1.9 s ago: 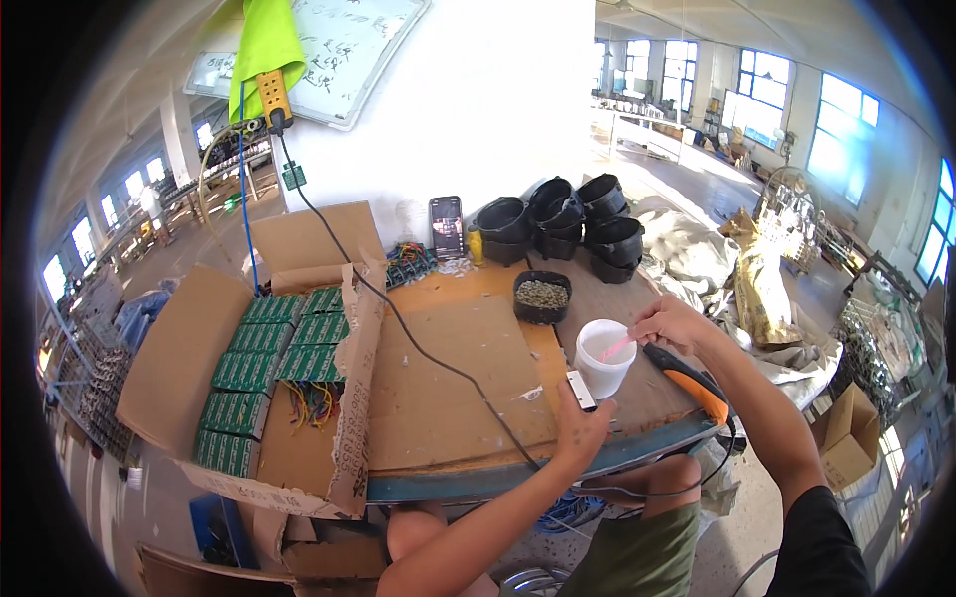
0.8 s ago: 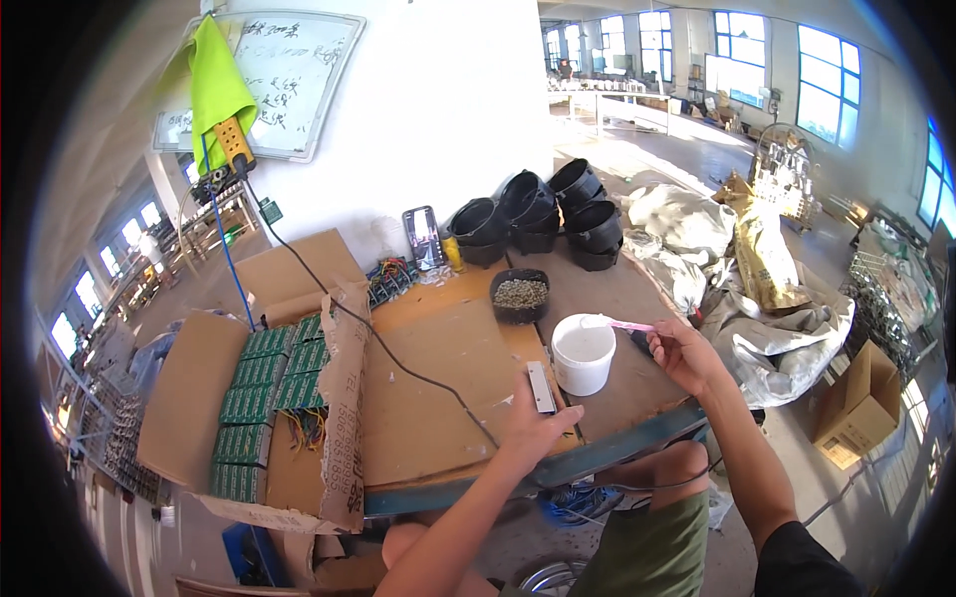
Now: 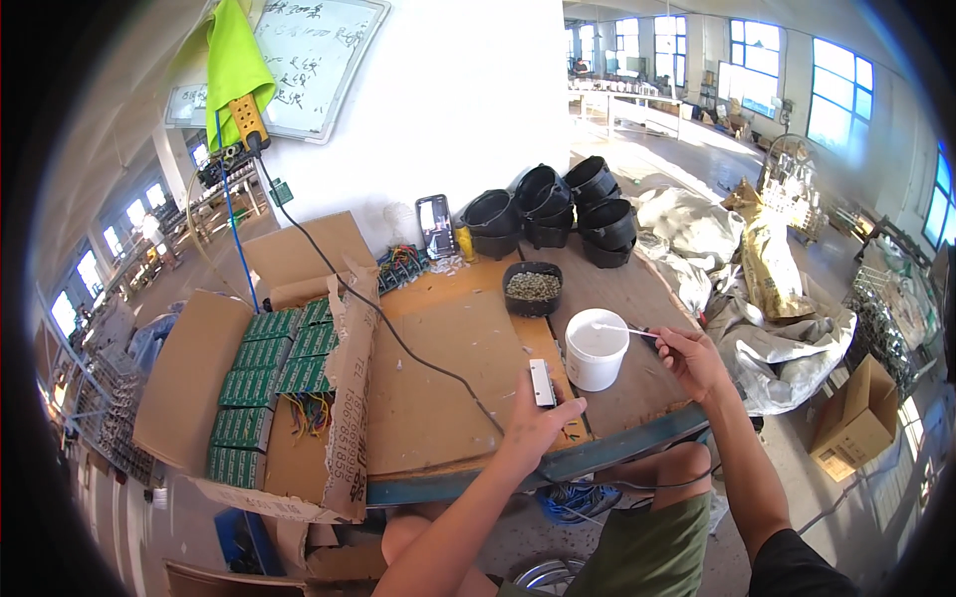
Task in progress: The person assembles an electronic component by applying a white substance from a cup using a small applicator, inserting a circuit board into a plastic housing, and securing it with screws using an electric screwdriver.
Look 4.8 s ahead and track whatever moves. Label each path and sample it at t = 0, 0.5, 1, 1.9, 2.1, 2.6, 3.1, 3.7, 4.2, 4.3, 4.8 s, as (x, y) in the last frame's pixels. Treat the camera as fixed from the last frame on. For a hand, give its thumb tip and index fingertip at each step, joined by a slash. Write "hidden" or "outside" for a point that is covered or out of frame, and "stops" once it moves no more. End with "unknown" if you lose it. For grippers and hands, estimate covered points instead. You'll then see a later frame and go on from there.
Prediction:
pink plastic spoon: (627, 330) (617, 354) (605, 392) (618, 345) (618, 353) (616, 351) (602, 367) (610, 378) (598, 404) (598, 408) (615, 367)
green circuit board with metal bar and wires: (542, 384) (562, 386) (562, 398) (580, 401) (574, 400) (573, 401) (564, 393) (563, 393) (540, 387) (542, 387) (560, 390)
left hand: (582, 404)/(554, 372) (600, 419)/(570, 378) (600, 426)/(568, 372) (612, 440)/(606, 373) (607, 437)/(598, 371) (605, 438)/(599, 375) (608, 423)/(575, 369) (607, 420)/(566, 360) (585, 409)/(538, 359) (586, 409)/(534, 359) (606, 425)/(575, 369)
right hand: (666, 329)/(654, 331) (653, 359)/(636, 359) (649, 378)/(637, 379) (664, 334)/(653, 333) (666, 339)/(655, 339) (662, 341)/(651, 341) (654, 360)/(640, 363) (656, 362)/(643, 366) (647, 403)/(635, 397) (646, 409)/(633, 403) (666, 349)/(655, 348)

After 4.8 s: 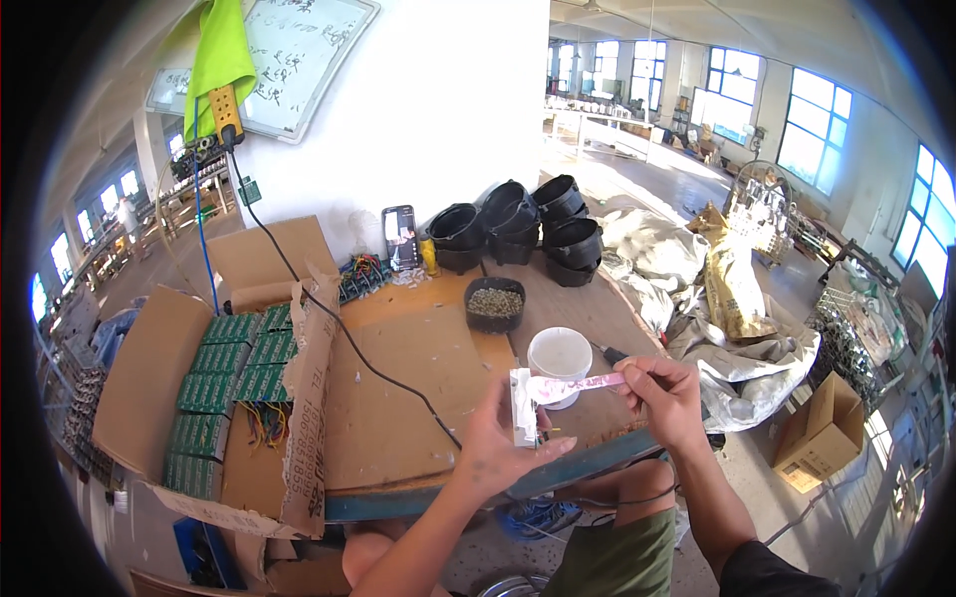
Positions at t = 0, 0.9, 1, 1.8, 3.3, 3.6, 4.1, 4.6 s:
pink plastic spoon: (578, 385) (586, 340) (585, 341) (571, 347) (573, 409) (590, 383) (589, 341) (582, 350)
green circuit board with metal bar and wires: (523, 407) (492, 396) (493, 397) (529, 409) (511, 408) (512, 408) (508, 406) (520, 391)
left hand: (569, 444)/(538, 387) (535, 410)/(526, 386) (537, 409)/(524, 389) (578, 419)/(544, 392) (558, 437)/(510, 376) (564, 440)/(517, 375) (557, 434)/(512, 388) (571, 417)/(532, 369)
right hand: (630, 369)/(619, 367) (619, 317)/(617, 327) (613, 318)/(612, 324) (594, 320)/(589, 328) (620, 394)/(611, 389) (637, 371)/(627, 364) (615, 335)/(612, 324) (604, 362)/(594, 351)

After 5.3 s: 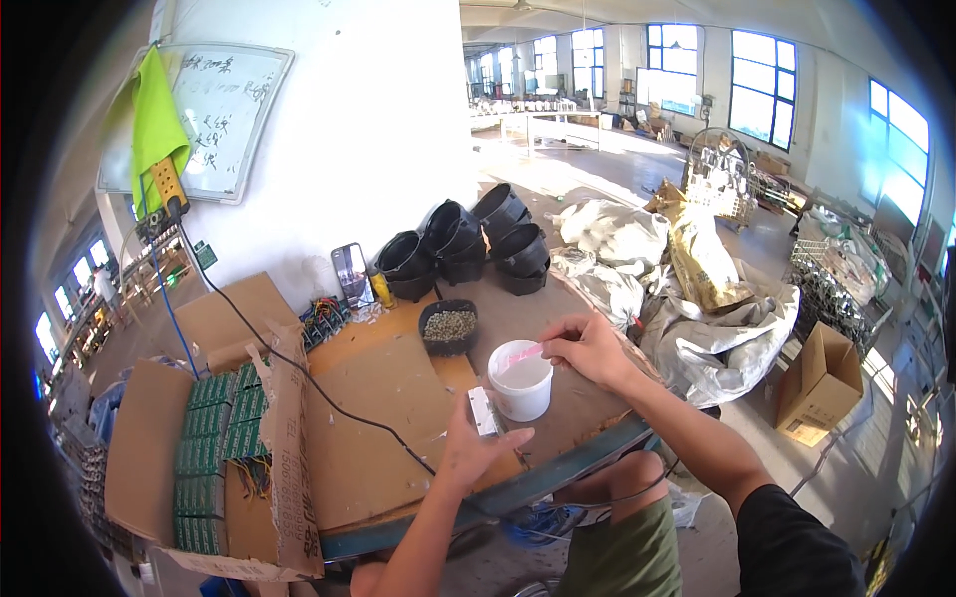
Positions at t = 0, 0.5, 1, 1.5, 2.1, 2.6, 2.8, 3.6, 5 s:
pink plastic spoon: (523, 354) (553, 347) (556, 362) (549, 366) (555, 356) (551, 361) (553, 359) (548, 366) (558, 353)
green circuit board with metal bar and wires: (482, 413) (475, 417) (471, 415) (457, 413) (452, 414) (450, 414) (449, 411) (452, 410) (472, 412)
left hand: (533, 435)/(496, 394) (522, 438)/(478, 400) (518, 430)/(468, 398) (508, 421)/(469, 393) (499, 427)/(467, 394) (494, 430)/(464, 395) (491, 432)/(463, 389) (492, 420)/(460, 392) (512, 432)/(469, 394)
right hand: (549, 348)/(545, 344) (593, 345)/(587, 344) (593, 369)/(590, 362) (594, 363)/(590, 364) (590, 359)/(586, 360) (591, 355)/(585, 359) (593, 354)/(586, 358) (584, 365)/(580, 365) (592, 364)/(583, 368)

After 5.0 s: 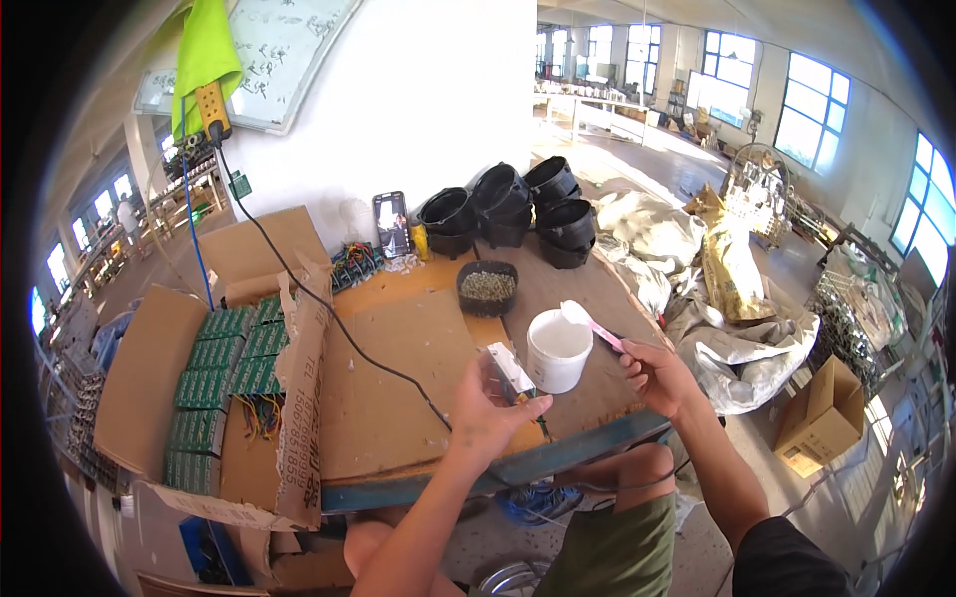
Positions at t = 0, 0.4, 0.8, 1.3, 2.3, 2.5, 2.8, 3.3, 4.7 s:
pink plastic spoon: (597, 328) (582, 375) (581, 376) (588, 394) (591, 341) (594, 321) (575, 323) (585, 333) (585, 333)
green circuit board with metal bar and wires: (508, 373) (520, 374) (528, 378) (528, 376) (548, 396) (553, 400) (512, 379) (440, 374) (414, 401)
left hand: (546, 400)/(505, 355) (560, 410)/(514, 349) (561, 418)/(525, 352) (561, 420)/(527, 352) (567, 445)/(558, 370) (568, 447)/(564, 377) (497, 411)/(537, 375) (417, 375)/(462, 370) (402, 407)/(421, 396)
right hand: (631, 345)/(621, 347) (628, 371)/(622, 360) (626, 365)/(618, 358) (633, 375)/(627, 370) (633, 326)/(626, 322) (637, 314)/(631, 312) (606, 315)/(605, 308) (726, 432)/(721, 439) (615, 475)/(619, 473)

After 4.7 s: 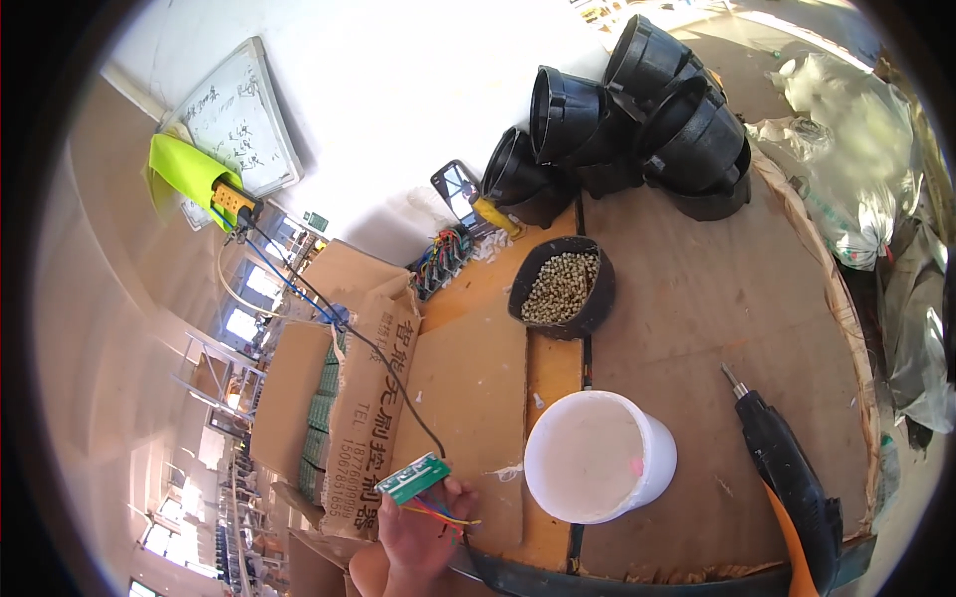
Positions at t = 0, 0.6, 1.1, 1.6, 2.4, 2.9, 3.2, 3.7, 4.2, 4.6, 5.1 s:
green circuit board with metal bar and wires: (414, 479) (409, 474) (324, 486) (320, 544) outside (417, 550) (413, 547) (441, 543) (448, 551) (451, 547) (470, 546)
round black plastic housing: hidden (841, 540) outside (469, 537) (469, 537) (476, 539) (472, 544) (479, 537) (489, 536) stops
left hand: (381, 494)/(438, 466) (390, 488)/(430, 476) (308, 494)/(345, 479) (319, 591)/(344, 513) (449, 594)/(412, 491) (492, 587)/(426, 490) (489, 593)/(424, 493) (485, 585)/(438, 485) (491, 588)/(455, 497) (491, 589)/(459, 501) (507, 592)/(458, 508)
right hand: (797, 483)/(804, 480) (830, 519)/(840, 511) outside outside/(472, 571) outside (447, 578)/(428, 557) (450, 579)/(416, 558) (492, 588)/(446, 568) outside/(451, 582) (499, 576)/(456, 566) (510, 573)/(476, 567)

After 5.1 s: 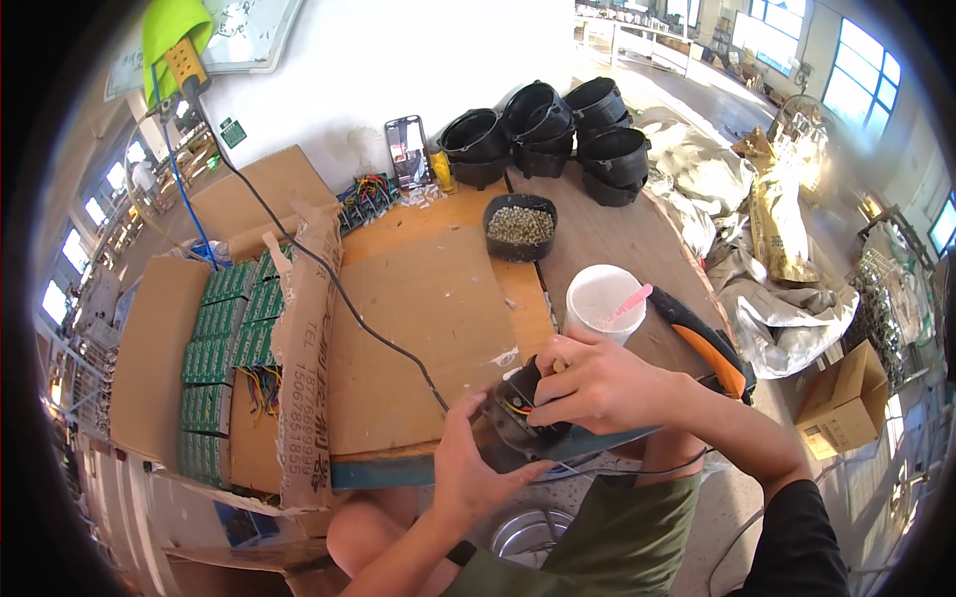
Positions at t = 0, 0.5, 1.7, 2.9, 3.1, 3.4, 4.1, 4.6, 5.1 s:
left hand: (546, 463)/(480, 394) (519, 456)/(478, 376) (505, 447)/(497, 373) (518, 337)/(551, 299) (510, 318)/(575, 290) (484, 337)/(557, 304) (481, 335)/(535, 302) (480, 342)/(499, 305) (485, 464)/(477, 384)
right hand: (570, 416)/(546, 420) (561, 443)/(557, 364) (527, 457)/(566, 373) (525, 451)/(563, 372) (524, 452)/(561, 373) (526, 453)/(562, 371) stops

